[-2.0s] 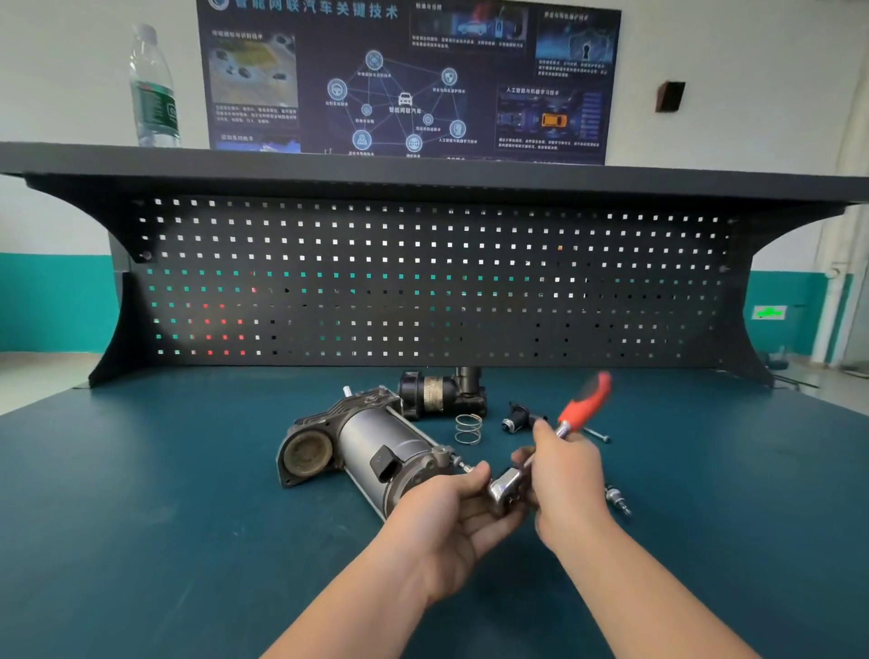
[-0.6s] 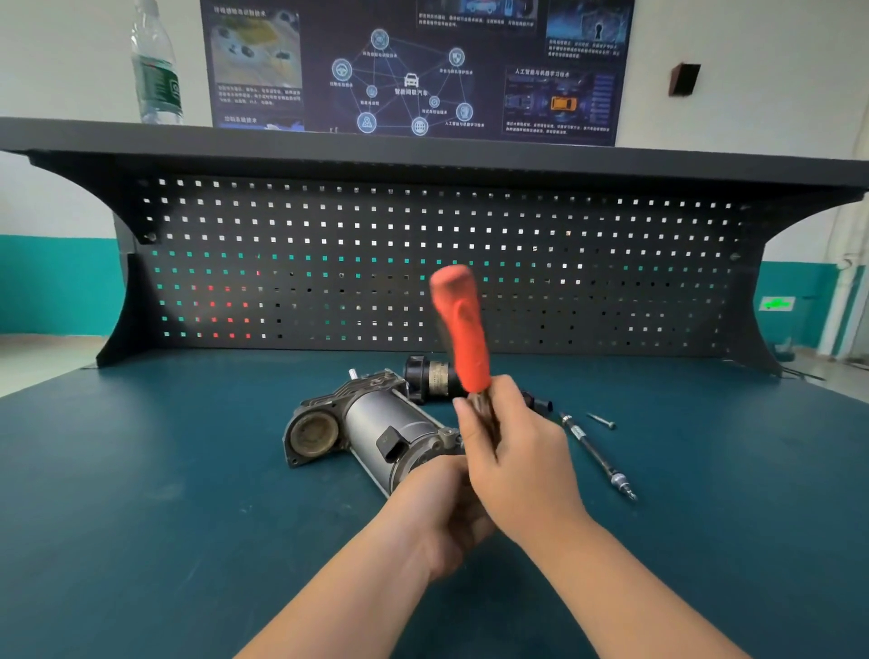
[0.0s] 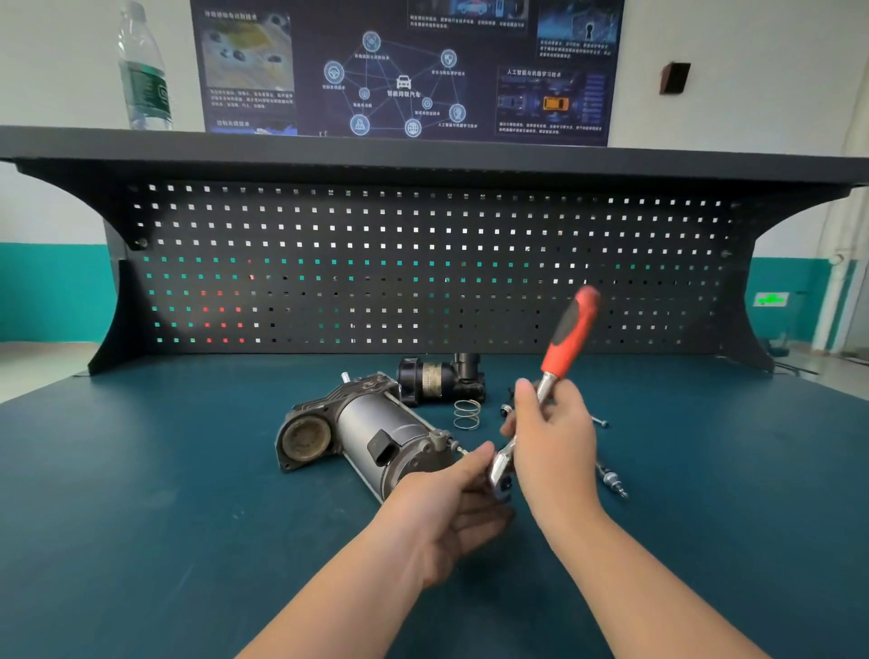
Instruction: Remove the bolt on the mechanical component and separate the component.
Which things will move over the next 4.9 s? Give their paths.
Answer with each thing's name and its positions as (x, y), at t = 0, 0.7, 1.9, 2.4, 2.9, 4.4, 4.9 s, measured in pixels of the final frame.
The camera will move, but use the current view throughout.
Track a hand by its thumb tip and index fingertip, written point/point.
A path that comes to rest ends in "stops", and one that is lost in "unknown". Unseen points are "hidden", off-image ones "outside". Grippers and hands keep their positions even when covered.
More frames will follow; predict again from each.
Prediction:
red-handled ratchet wrench: (545, 389) (553, 435) (475, 395) (556, 436) (447, 417) (550, 445) (461, 404)
left hand: (501, 450)/(509, 479) (499, 462)/(505, 476) (494, 459)/(505, 466) (498, 458)/(508, 469) (484, 457)/(501, 461) (493, 461)/(500, 471) (485, 455)/(499, 449)
right hand: (523, 379)/(521, 403) (531, 425)/(524, 435) (454, 398)/(476, 420) (537, 425)/(534, 431) (438, 423)/(446, 433) (529, 430)/(524, 435) (440, 410)/(453, 429)

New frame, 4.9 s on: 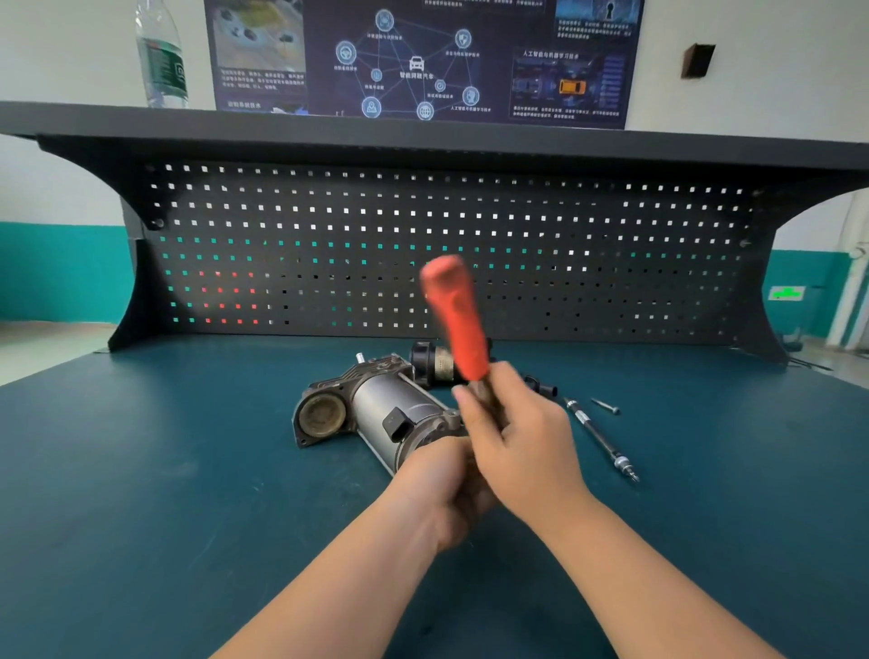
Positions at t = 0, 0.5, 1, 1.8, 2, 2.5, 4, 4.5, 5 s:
red-handled ratchet wrench: (479, 383) (562, 401) (505, 369) (452, 398) (508, 365) (565, 385) (519, 362) (569, 398) (509, 366)
left hand: (499, 435)/(514, 429) (510, 437)/(514, 447) (502, 445)/(512, 441) (485, 426)/(504, 429) (502, 448)/(515, 443) (514, 433)/(517, 446) (504, 450)/(525, 442) (506, 440)/(515, 445) (497, 453)/(520, 442)
right hand: (459, 388)/(471, 407) (548, 384)/(542, 398) (480, 374)/(499, 399) (441, 407)/(453, 415) (485, 369)/(500, 398) (547, 372)/(540, 389) (498, 366)/(513, 396) (552, 384)/(547, 396) (488, 373)/(503, 397)

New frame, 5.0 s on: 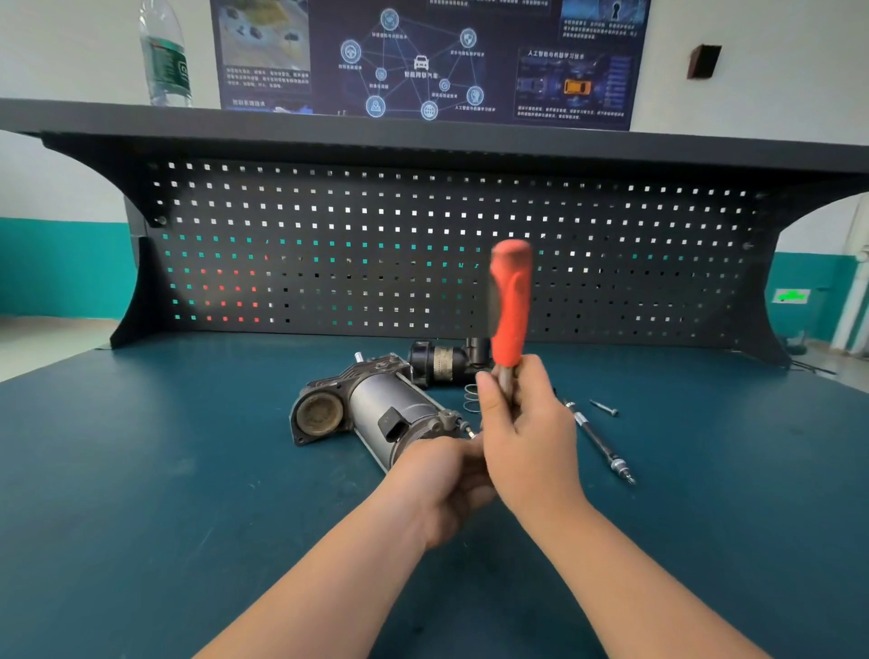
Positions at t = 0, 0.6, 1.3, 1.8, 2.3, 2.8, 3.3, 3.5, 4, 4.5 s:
red-handled ratchet wrench: (504, 367) (563, 389) (515, 366) (562, 388) (492, 375) (560, 422) (562, 437) (579, 441) (645, 473) (673, 455)
long thin bolt: (424, 395) (424, 395) (424, 395) (424, 395) (424, 395) (424, 395) (440, 407) (452, 414) (580, 482) hidden
left hand: (492, 454)/(515, 443) (498, 440)/(510, 449) (495, 446)/(503, 452) (503, 439)/(511, 453) (491, 452)/(505, 439) (478, 412)/(487, 427) (493, 428)/(505, 435) (514, 448)/(526, 456) (654, 571)/(664, 593) (548, 447)/(561, 451)
right hand: (483, 374)/(497, 398) (543, 375)/(536, 392) (488, 368)/(501, 394) (547, 374)/(538, 393) (470, 378)/(488, 404) (541, 410)/(536, 417) (567, 399)/(551, 419) (557, 424)/(567, 431) (594, 441)/(635, 478) (660, 421)/(675, 441)

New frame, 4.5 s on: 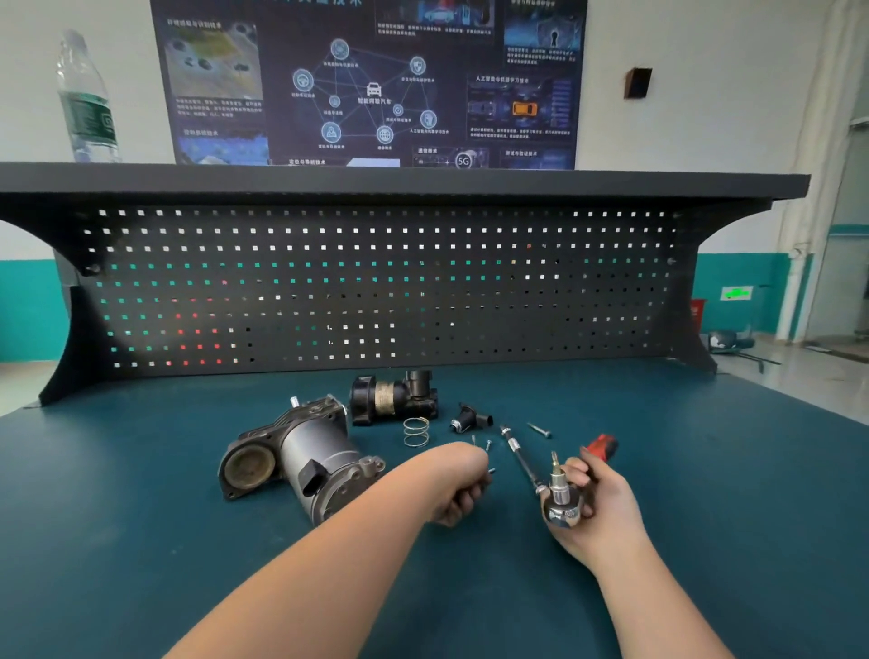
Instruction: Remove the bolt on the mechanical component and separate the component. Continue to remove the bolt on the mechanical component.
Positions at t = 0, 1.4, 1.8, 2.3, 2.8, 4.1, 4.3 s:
red-handled ratchet wrench: (581, 481) (490, 487) (493, 501) (485, 498) (485, 498) (498, 490) (472, 443)
silver compressor motor assembly: (311, 458) (308, 466) (314, 468) (324, 474) (279, 490) (310, 474) (319, 469)
left hand: (474, 480)/(482, 485) (362, 482)/(356, 443) (385, 452)/(364, 456) (271, 500)/(240, 455) (217, 430)/(206, 409) (283, 372)/(270, 389) (299, 367)/(285, 383)
right hand: (575, 446)/(584, 467) (478, 467)/(480, 488) (484, 483)/(493, 513) (333, 537)/(367, 453) (322, 477)/(337, 492) (479, 486)/(483, 496) (458, 443)/(464, 457)

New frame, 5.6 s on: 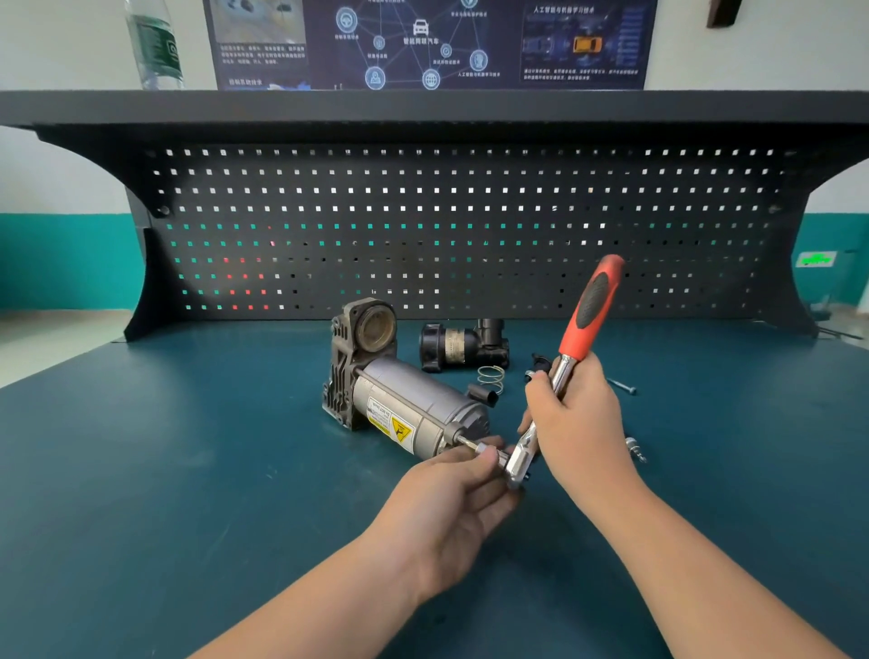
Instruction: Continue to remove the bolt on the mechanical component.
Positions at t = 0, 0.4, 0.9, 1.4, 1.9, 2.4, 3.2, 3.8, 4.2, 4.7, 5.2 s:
red-handled ratchet wrench: (562, 371) (566, 382) (552, 412) (485, 408) (554, 429) (516, 384) (500, 394) (542, 372) (551, 375) (552, 375) (491, 401)
right hand: (534, 372)/(545, 383) (542, 385)/(549, 391) (544, 381)/(539, 412) (463, 409)/(486, 417) (547, 402)/(539, 416) (489, 385)/(495, 400) (472, 395)/(490, 406) (522, 357)/(521, 386) (528, 359)/(525, 391) (535, 359)/(529, 388) (467, 401)/(482, 421)

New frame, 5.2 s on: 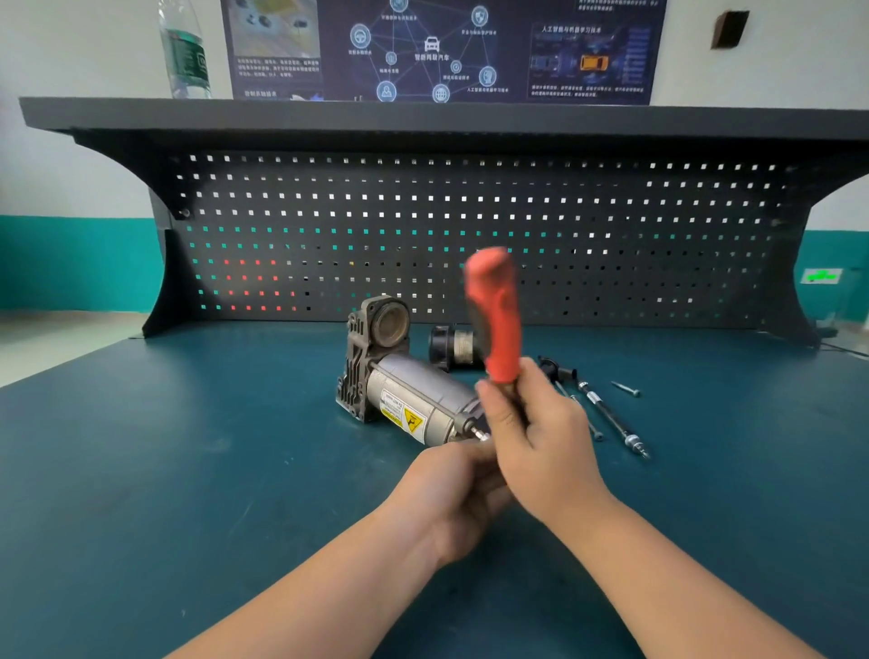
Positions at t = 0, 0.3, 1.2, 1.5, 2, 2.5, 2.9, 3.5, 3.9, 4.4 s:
red-handled ratchet wrench: (505, 380) (557, 420) (558, 418) (541, 365) (566, 396) (492, 395) (570, 399) (498, 390) (549, 364) (563, 366)
right hand: (482, 385)/(495, 404) (553, 389)/(541, 404) (551, 395)/(540, 410) (517, 361)/(518, 390) (560, 377)/(543, 398) (476, 395)/(481, 402) (563, 379)/(546, 398) (475, 392)/(485, 401) (527, 356)/(521, 393) (547, 352)/(535, 384)

